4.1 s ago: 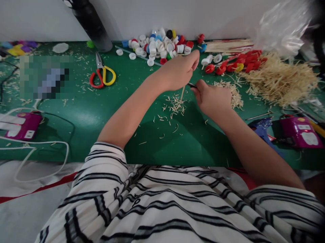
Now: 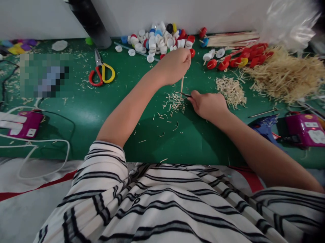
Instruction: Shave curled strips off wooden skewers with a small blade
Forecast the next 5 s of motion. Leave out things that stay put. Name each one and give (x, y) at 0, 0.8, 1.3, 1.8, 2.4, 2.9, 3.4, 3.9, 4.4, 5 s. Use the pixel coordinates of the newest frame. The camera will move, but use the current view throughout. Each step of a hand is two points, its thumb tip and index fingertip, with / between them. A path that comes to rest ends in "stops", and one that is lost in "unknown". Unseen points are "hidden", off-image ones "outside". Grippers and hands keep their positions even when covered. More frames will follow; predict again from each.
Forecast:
small black-handled blade: (187, 95) (193, 102) (164, 149) (161, 152) (161, 145) (188, 97) (187, 88) (187, 95) (189, 88) (186, 99)
right hand: (190, 99)/(194, 99) (191, 106)/(196, 104) (163, 160)/(171, 147) (162, 155)/(168, 147) (161, 149)/(168, 143) (192, 99)/(192, 96) (195, 92)/(189, 85) (193, 100)/(188, 93) (196, 94)/(191, 87) (192, 101)/(187, 96)

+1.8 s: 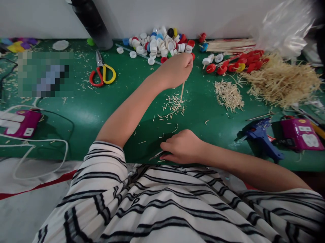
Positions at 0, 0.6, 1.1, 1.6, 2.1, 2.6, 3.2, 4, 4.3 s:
small black-handled blade: (160, 153) (161, 146) (187, 100) (187, 91) (186, 98) (188, 91) (185, 102) (185, 100) (188, 89)
right hand: (161, 156)/(167, 148) (160, 150)/(167, 145) (192, 101)/(191, 99) (195, 95)/(188, 88) (192, 102)/(187, 96) (195, 97)/(190, 90) (191, 104)/(186, 99) (191, 101)/(185, 97) (195, 93)/(190, 88)

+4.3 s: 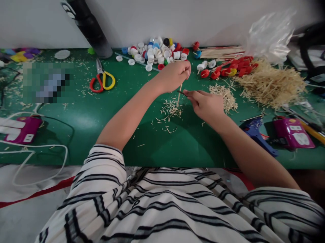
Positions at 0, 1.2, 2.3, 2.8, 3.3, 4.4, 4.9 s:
small black-handled blade: (184, 93) (181, 104) (181, 103) (184, 93) (183, 96) (183, 94) (182, 101)
right hand: (191, 97)/(186, 92) (186, 107)/(181, 102) (187, 104)/(182, 100) (191, 98)/(186, 91) (189, 100)/(184, 95) (190, 99)/(185, 93) (187, 105)/(182, 99)

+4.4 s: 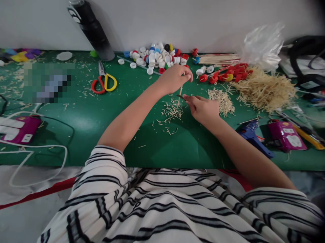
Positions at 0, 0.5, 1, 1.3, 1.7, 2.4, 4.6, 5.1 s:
wooden skewer: (181, 88) (181, 88) (181, 89) (182, 89) (181, 92) (181, 90) (203, 89) (203, 90)
small black-handled blade: (183, 97) (182, 104) (182, 106) (184, 99) (185, 92) (182, 103) (196, 97) (196, 96)
right hand: (190, 102)/(185, 96) (187, 107)/(183, 102) (188, 108)/(183, 103) (190, 103)/(186, 98) (193, 98)/(188, 92) (189, 105)/(184, 101) (189, 102)/(188, 104) (190, 102)/(188, 105)

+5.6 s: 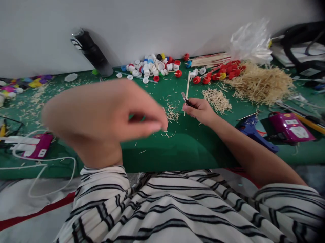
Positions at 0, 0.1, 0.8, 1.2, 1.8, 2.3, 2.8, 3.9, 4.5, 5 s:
wooden skewer: (187, 91) (188, 92) (179, 88) (177, 89) stops
small black-handled blade: (187, 101) (185, 101) (184, 102) (182, 103) stops
left hand: (164, 114)/(163, 118) (166, 96)/(166, 101) (183, 82)/(181, 86) (180, 83)/(178, 87) (178, 84)/(176, 89) stops
right hand: (182, 108)/(185, 110) (181, 108)/(184, 111) (188, 106)/(183, 99) (189, 105)/(183, 103) (189, 106)/(184, 105) (186, 106)/(181, 105) (187, 107)/(181, 105) stops

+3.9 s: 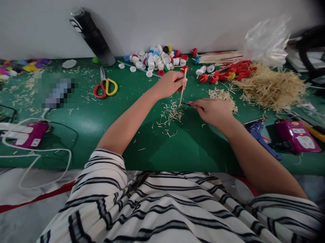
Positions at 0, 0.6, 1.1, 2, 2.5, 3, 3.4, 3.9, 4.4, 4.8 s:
wooden skewer: (183, 86) (182, 86) (182, 86) (183, 84) (182, 86) (182, 85) (180, 85) (176, 85) (180, 82) (170, 88)
left hand: (188, 80)/(183, 88) (188, 81)/(184, 88) (187, 81)/(182, 87) (188, 79)/(182, 87) (188, 81)/(183, 88) (186, 81)/(181, 89) (182, 80)/(181, 89) (175, 79)/(178, 87) (181, 77)/(180, 84) (174, 79)/(174, 72)

